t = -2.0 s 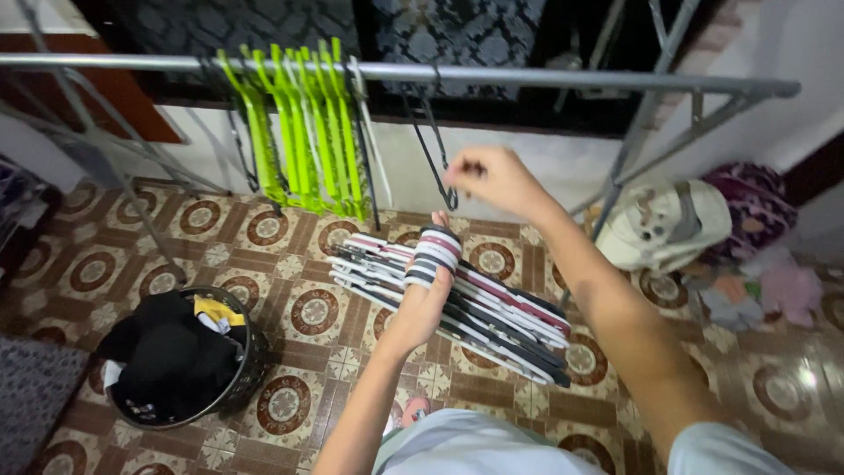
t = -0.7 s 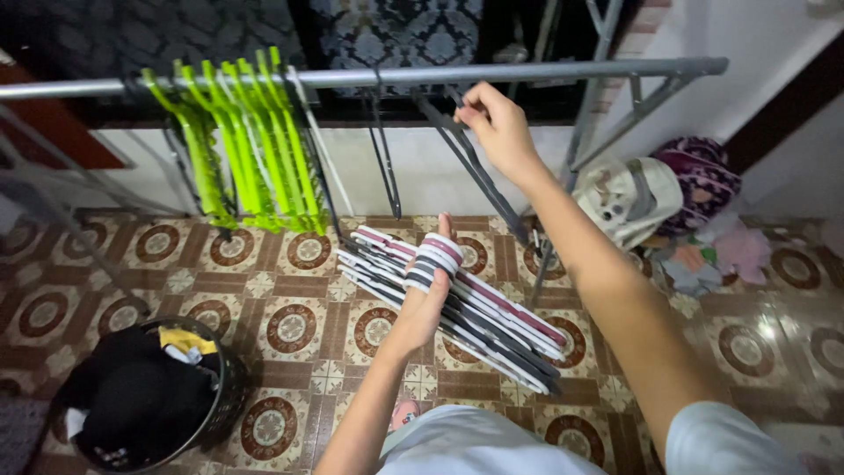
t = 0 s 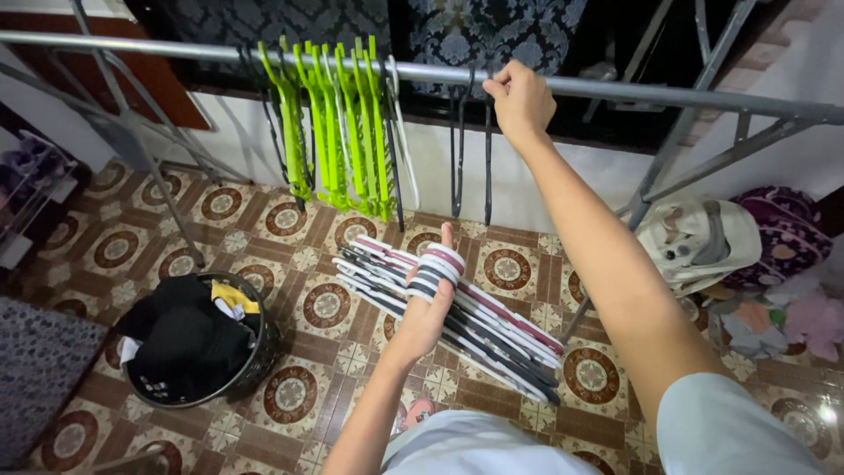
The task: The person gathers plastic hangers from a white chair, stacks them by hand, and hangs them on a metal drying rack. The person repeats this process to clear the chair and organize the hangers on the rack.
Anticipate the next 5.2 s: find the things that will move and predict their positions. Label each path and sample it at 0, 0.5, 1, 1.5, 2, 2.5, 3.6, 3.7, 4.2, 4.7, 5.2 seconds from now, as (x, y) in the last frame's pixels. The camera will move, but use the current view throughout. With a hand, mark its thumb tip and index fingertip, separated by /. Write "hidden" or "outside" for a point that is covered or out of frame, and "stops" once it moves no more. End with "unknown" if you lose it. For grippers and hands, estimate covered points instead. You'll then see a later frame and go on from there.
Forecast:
stack of white and dark hangers: (451, 317) (475, 311) (523, 328) (526, 326) (495, 306) (463, 308) (537, 328) (542, 331) (534, 323) (516, 298) (499, 295)
black plastic hanger: (488, 161) (501, 140) stops
white plastic hanger: hidden hidden (607, 309) (613, 254) (544, 163) (506, 147) (526, 136) stops
maroon plastic hanger: (491, 303) (519, 307) (570, 330) (565, 330) (536, 303) (503, 302) (593, 327) (605, 323) (610, 253) (568, 155) (547, 150)
left hand: (450, 279)/(442, 230) (474, 272)/(472, 222) (527, 285)/(539, 246) (536, 291)/(543, 241) (500, 272)/(500, 216) (465, 272)/(463, 220) (538, 280)/(555, 236) (544, 285)/(571, 250) (537, 275)/(563, 236) (514, 248)/(529, 204) (489, 244)/(504, 201)
right hand: (485, 83)/(499, 85) (493, 215)/(492, 214) (552, 275)/(546, 275) (590, 213)/(585, 215) (535, 103)/(537, 108) (499, 87)/(508, 87) (568, 281)/(564, 277) (581, 276)/(577, 279) (614, 203)/(611, 201) (550, 94)/(554, 95) (533, 89)/(548, 91)

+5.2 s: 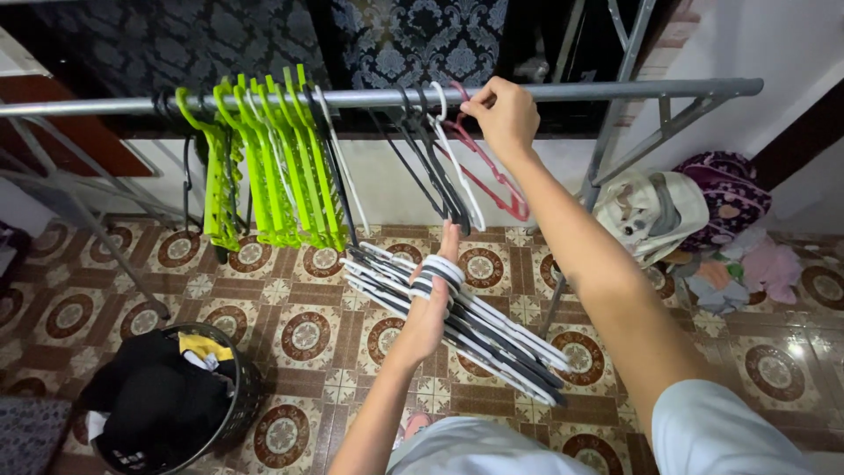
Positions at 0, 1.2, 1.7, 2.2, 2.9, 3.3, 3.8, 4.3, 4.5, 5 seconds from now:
stack of white and dark hangers: (456, 323) (489, 350) (467, 340) (438, 337) (436, 337) (463, 338) (476, 338) (471, 336) (456, 333) (434, 330)
maroon plastic hanger: (488, 161) (446, 159) stops
white plastic hanger: hidden (566, 311) (538, 212) (479, 159) (459, 160) stops
white plastic hanger: hidden hidden hidden hidden hidden hidden (569, 330) (532, 194) (513, 167) (482, 164)
left hand: (436, 276)/(449, 224) (468, 296)/(505, 258) (443, 291)/(464, 240) (407, 290)/(425, 234) (390, 293)/(422, 233) (425, 283)/(459, 234) (446, 282)/(495, 245) (433, 280)/(472, 234) (413, 283)/(449, 233) (387, 284)/(422, 232)
right hand: (463, 105)/(478, 105) (552, 272)/(546, 275) (538, 164)/(538, 161) (470, 101)/(478, 101) (475, 168)/(471, 171) (470, 293)/(472, 293) (547, 261)/(540, 276) (534, 128)/(527, 136) (509, 99)/(506, 107) (491, 106)/(498, 107)

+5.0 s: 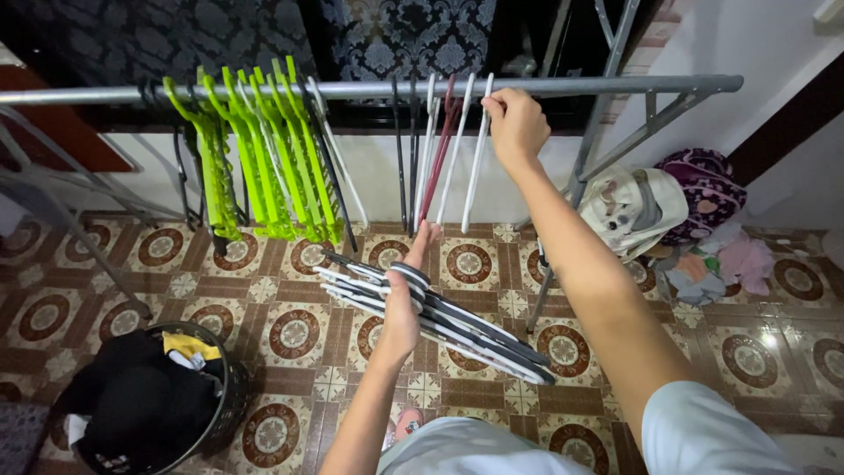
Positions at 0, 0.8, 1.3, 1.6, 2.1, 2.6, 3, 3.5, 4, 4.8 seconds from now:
stack of white and dark hangers: (435, 318) (443, 328) (382, 357) (353, 370) (338, 370) (345, 359) (360, 355) stops
white plastic hanger: (477, 156) (431, 193) stops
thin black plastic hanger: hidden (481, 326) (433, 321) (438, 330) (404, 304) (417, 286) (429, 306) (403, 263) (370, 173) (344, 166)
left hand: (390, 272)/(421, 222) (442, 275)/(445, 234) (380, 309)/(398, 275) (344, 321)/(367, 290) (330, 324)/(355, 290) (338, 315)/(359, 281) (358, 309)/(380, 277) (364, 304)/(386, 268) (360, 311)/(382, 273) (328, 294)/(346, 250)
right hand: (486, 99)/(492, 101) (444, 294)/(440, 289) (421, 270)/(418, 270) (409, 275)/(409, 277) (380, 239)/(381, 242) (407, 219)/(406, 219) (412, 249)/(412, 251) (391, 196)/(391, 201) (342, 90)/(349, 93) (340, 126)/(345, 127)

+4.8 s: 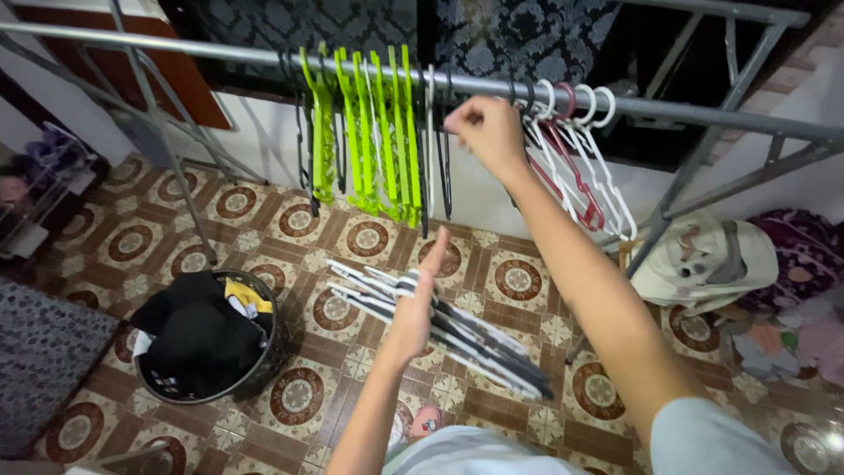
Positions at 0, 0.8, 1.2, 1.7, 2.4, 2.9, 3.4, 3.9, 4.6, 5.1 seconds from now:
stack of white and dark hangers: (440, 327) (487, 339) (465, 339) (448, 334) (438, 321) (475, 325) (470, 332) (451, 326) (434, 328) (460, 327)
small white plastic hanger: hidden (540, 317) (529, 232) (478, 142) (461, 131) stops
gray plastic hanger: hidden hidden (524, 360) (501, 349) (490, 336) (528, 342) (551, 323) (499, 238) (471, 161) (496, 151)
left hand: (423, 266)/(440, 230) (488, 275)/(509, 247) (458, 280)/(483, 248) (430, 273)/(451, 234) (421, 262)/(430, 222) (467, 257)/(473, 219) (470, 274)/(502, 256) (441, 267)/(474, 242) (418, 270)/(453, 239) (449, 260)/(456, 223)
right hand: (454, 116)/(458, 118) (509, 281)/(507, 281) (522, 182)/(526, 183) (471, 90)/(478, 92) (458, 139)/(458, 139) (480, 297)/(476, 280) (522, 258)/(518, 257) (499, 168)/(507, 165) (481, 92)/(486, 94) (471, 213)/(470, 217)

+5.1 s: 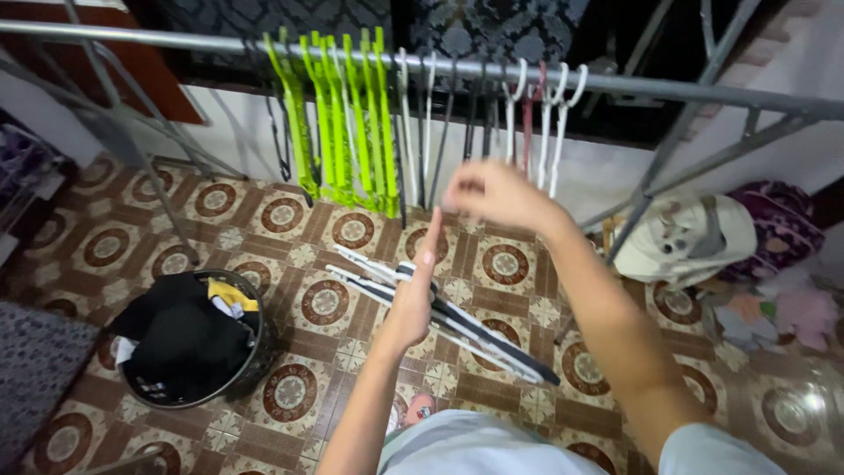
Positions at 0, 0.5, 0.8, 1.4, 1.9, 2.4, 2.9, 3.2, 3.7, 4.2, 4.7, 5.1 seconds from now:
stack of white and dark hangers: (442, 317) (503, 329) (516, 342) (531, 333) (503, 320) (507, 314) (522, 319) hidden hidden hidden hidden hidden
white plastic hanger: hidden (545, 317) (602, 324) (603, 178) (572, 142) (593, 145) stops
dark gray plastic hanger: (485, 335) (547, 357) (551, 366) (575, 356) (547, 338) (550, 330) (567, 338) (589, 331) (634, 232) (610, 159) (605, 152) (605, 152)
white plastic hanger: hidden hidden hidden (524, 333) (492, 319) (496, 314) (515, 320) (502, 320) (510, 317) (506, 313) (511, 308) (526, 315)
left hand: (427, 250)/(434, 211) (505, 249)/(529, 225) (530, 261)/(559, 255) (534, 250)/(560, 227) (490, 238)/(515, 214) (482, 230)/(508, 196) (557, 251)/(544, 212) (541, 285)/(553, 258) (537, 277)/(551, 233) (526, 269)/(538, 225) (529, 240)/(526, 206) (555, 238)/(555, 210)
right hand: (449, 200)/(448, 204) (514, 282)/(509, 276) (584, 274)/(576, 273) (611, 121)/(615, 121) (588, 87)/(596, 87) (580, 132)/(581, 129) (532, 288)/(524, 274) (572, 283)/(568, 283) (636, 180)/(639, 175) (616, 90)/(625, 84) (581, 151)/(584, 147) (532, 295)/(528, 287)

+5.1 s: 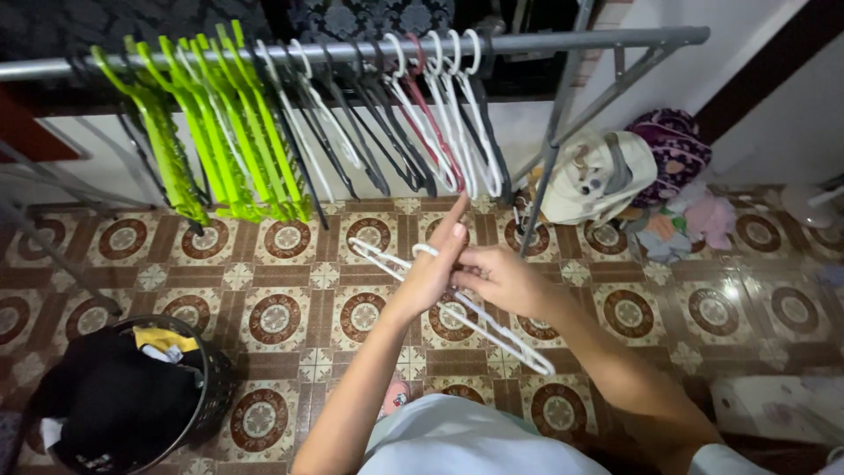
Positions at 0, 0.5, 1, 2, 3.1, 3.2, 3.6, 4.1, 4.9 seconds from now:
maroon plastic hanger: (434, 121) (434, 121) (434, 121) (434, 121) (102, 125) (49, 123) outside outside outside
white plastic hanger: (452, 303) (525, 311) (555, 181) (488, 126) hidden hidden hidden hidden hidden
bunch of mostly lime green hangers: (214, 132) (214, 132) (214, 132) (214, 132) (183, 135) (164, 134) (130, 132) (36, 138) outside
left hand: (458, 224)/(460, 191) (485, 256)/(508, 270) (455, 239)/(460, 230) (456, 213)/(459, 198) (159, 180)/(141, 168) (151, 177)/(133, 164) (126, 183)/(110, 168) (8, 195)/(10, 191) outside
right hand: (454, 281)/(450, 274) (502, 259)/(498, 264) (554, 125)/(550, 128) (493, 71)/(489, 68) (302, 82)/(294, 70) (284, 84)/(278, 67) (224, 102)/(223, 73) (125, 124)/(114, 77) outside

